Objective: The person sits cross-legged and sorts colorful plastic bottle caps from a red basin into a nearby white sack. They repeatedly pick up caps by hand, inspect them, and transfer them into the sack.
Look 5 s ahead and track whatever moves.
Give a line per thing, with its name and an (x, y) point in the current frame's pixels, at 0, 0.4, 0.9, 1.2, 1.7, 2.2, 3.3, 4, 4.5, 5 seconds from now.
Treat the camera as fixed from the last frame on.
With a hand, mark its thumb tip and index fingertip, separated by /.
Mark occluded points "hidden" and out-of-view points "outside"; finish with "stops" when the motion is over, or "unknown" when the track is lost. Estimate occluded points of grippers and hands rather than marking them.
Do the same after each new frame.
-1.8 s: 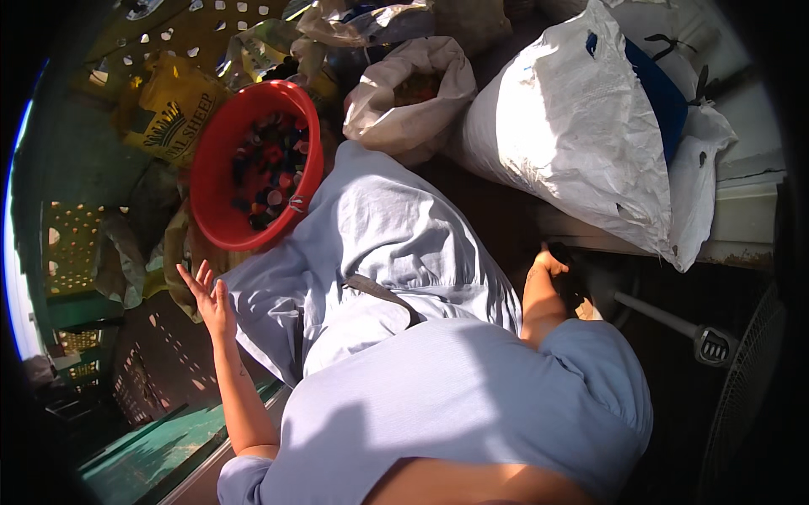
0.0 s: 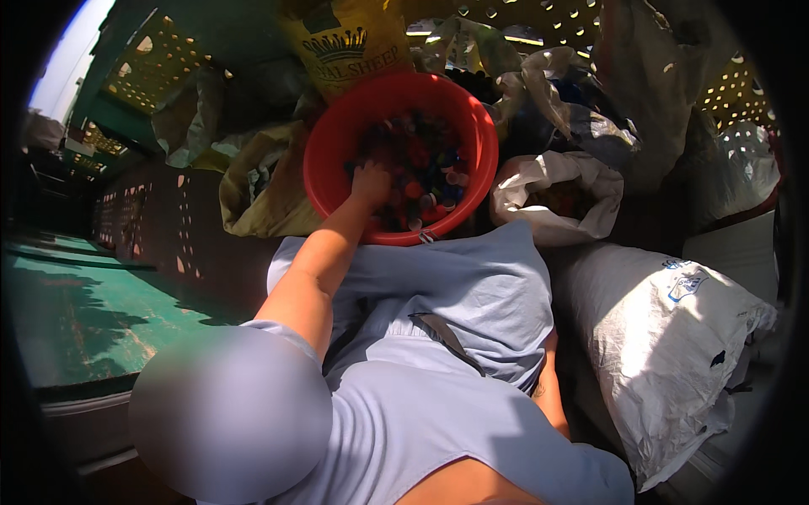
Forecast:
white bottle cap: hidden (391, 138) outside hidden hidden hidden hidden hidden hidden hidden
pale bottle cap: hidden hidden hidden hidden hidden hidden (390, 116) (373, 113) hidden hidden
left hand: (386, 191)/(382, 181) (387, 138)/(379, 128) outside (383, 104)/(378, 95) (411, 127)/(408, 125) (406, 133)/(409, 129) (394, 117)/(387, 120) (366, 115)/(366, 114) (251, 164)/(245, 163) (401, 134)/(401, 129)
right hand: (534, 326)/(543, 318) (547, 154)/(561, 121) (466, 77)/(473, 56) (485, 63)/(494, 54) (450, 69)/(463, 59) (434, 72)/(446, 59) unknown

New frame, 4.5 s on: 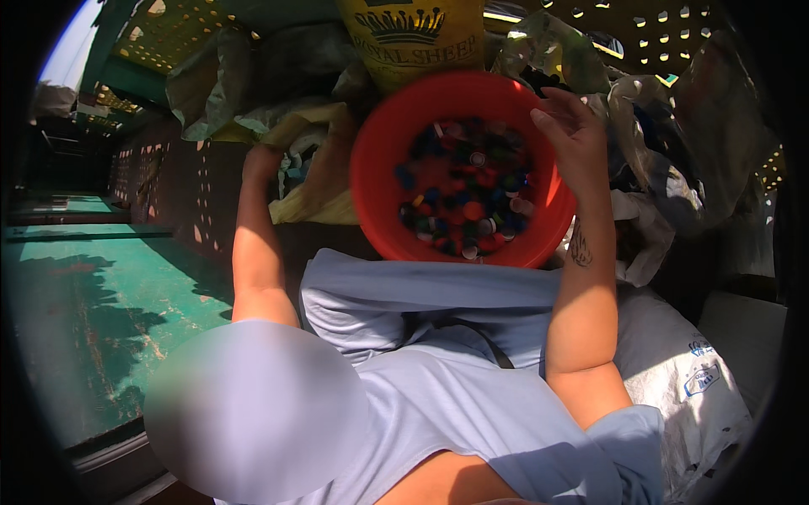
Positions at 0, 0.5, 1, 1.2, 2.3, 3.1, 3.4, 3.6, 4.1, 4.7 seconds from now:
handful of white bottle caps: hidden hidden (448, 133) (438, 133) hidden (435, 128) (443, 126) (449, 132) (441, 116) hidden
left hand: (281, 152)/(273, 149) (461, 139)/(461, 132) (448, 140)/(446, 133) (432, 142)/(427, 136) (446, 127)/(424, 127) (443, 135)/(434, 130) (447, 133)/(439, 129) (457, 133)/(441, 137) (449, 123)/(435, 124) (445, 47)/(430, 29)

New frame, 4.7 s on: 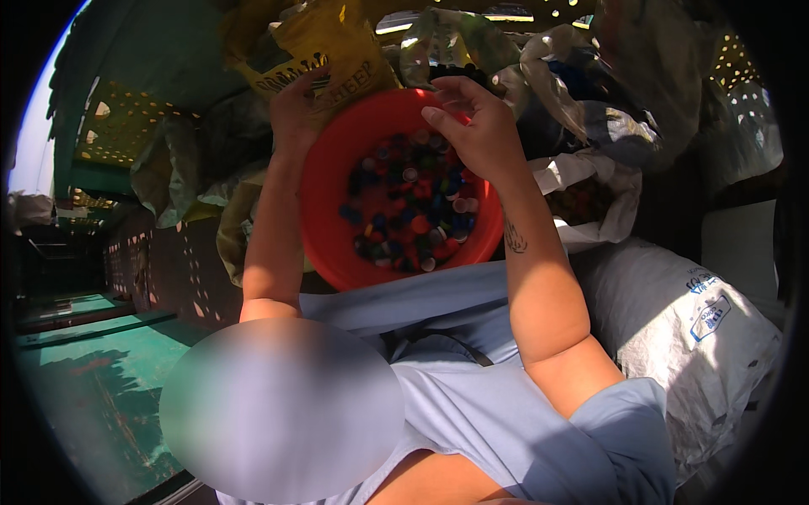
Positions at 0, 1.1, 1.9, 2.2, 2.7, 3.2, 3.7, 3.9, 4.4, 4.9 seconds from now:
white bottle cap with blue top: hidden hidden (377, 140) (371, 145) (349, 141) (332, 150) hidden hidden hidden hidden
yellow bottle cap: hidden hidden (394, 139) (390, 145) (388, 148) (412, 167) stops
white bottle cap with blue top: hidden hidden hidden hidden hidden hidden hidden hidden (407, 165) (266, 12)
left hand: (335, 86)/(321, 73) (428, 135)/(413, 132) (388, 140)/(388, 138) (385, 144)/(386, 144) (365, 140)/(366, 136) (346, 146)/(340, 148) (322, 67)/(304, 54) (397, 162)/(394, 150) (402, 171)/(401, 156) (284, 24)/(261, 13)
right hand: (425, 111)/(435, 86) (445, 108)/(456, 83) (440, 106)/(451, 83) (432, 108)/(444, 83) (425, 106)/(437, 82) (430, 105)/(441, 83) (434, 102)/(445, 79) (432, 106)/(444, 81) stops

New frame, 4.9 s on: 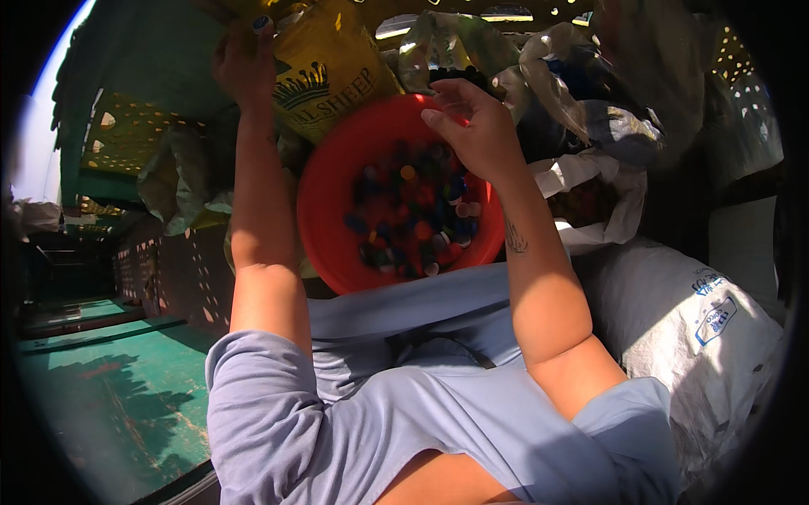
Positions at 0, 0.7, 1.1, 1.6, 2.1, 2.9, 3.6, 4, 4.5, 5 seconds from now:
yellow bottle cap: (407, 173) (417, 158) (597, 188) hidden hidden hidden hidden hidden hidden hidden
left hand: (280, 35)/(257, 25) (405, 166)/(399, 151) (559, 176)/(563, 142) (363, 162)/(361, 155) (382, 168)/(383, 164) (379, 163)/(369, 167) (386, 171)/(377, 170) (247, 50)/(230, 53) (371, 173)/(368, 167) (376, 179)/(370, 172)
right hand: (424, 114)/(435, 89) (422, 118)/(436, 89) (389, 137)/(399, 96) (450, 83)/(450, 71) (423, 93)/(428, 83) (422, 101)/(430, 85) (421, 105)/(430, 86) (417, 105)/(425, 87) (415, 105)/(426, 86) (426, 100)/(436, 82)

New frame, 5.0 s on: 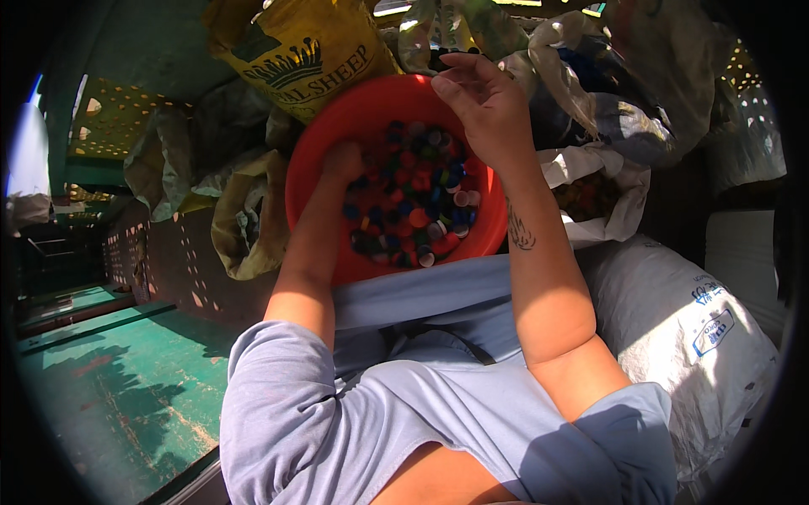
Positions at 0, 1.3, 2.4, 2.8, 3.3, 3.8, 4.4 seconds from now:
white bottle cap: hidden hidden hidden (372, 146) (317, 85) (234, 5) hidden
left hand: (370, 162)/(363, 154) (356, 93)/(361, 92) (357, 195)/(340, 191) (379, 149)/(372, 143) (380, 151)/(372, 145) (254, 15)/(222, 11) (400, 150)/(404, 137)
right hand: (431, 82)/(442, 62) (435, 83)/(445, 64) (429, 86)/(439, 66) (433, 83)/(444, 63) (437, 81)/(448, 62) (435, 79)/(444, 61) (449, 78)/(459, 59)

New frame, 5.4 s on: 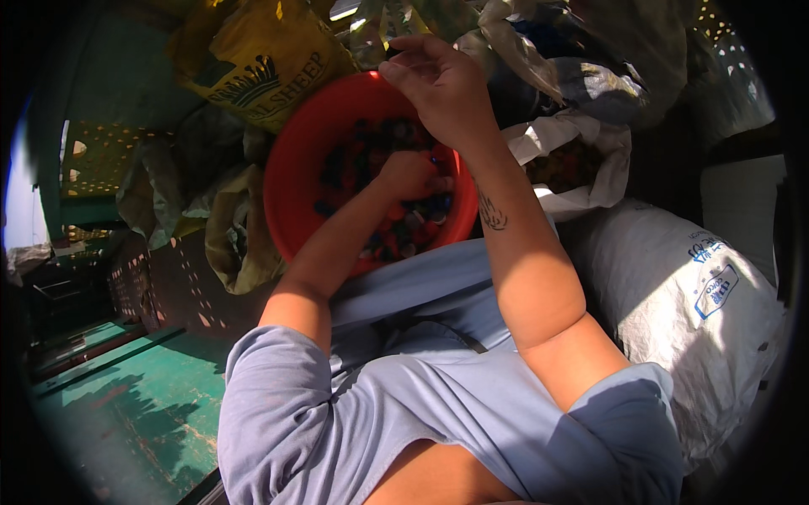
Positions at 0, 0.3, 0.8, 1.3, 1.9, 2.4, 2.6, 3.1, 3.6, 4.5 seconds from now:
small bunch of white bottle caps: (444, 184) (442, 183) (441, 185) (414, 168) hidden hidden hidden hidden hidden hidden
left hand: (442, 186)/(427, 180) (444, 186)/(431, 184) (445, 185)/(441, 179) (410, 178)/(404, 154) (201, 15)/(182, 24) (423, 175)/(423, 151) (373, 160)/(368, 137) (380, 161)/(374, 145) (373, 154)/(369, 144) (399, 181)/(392, 170)

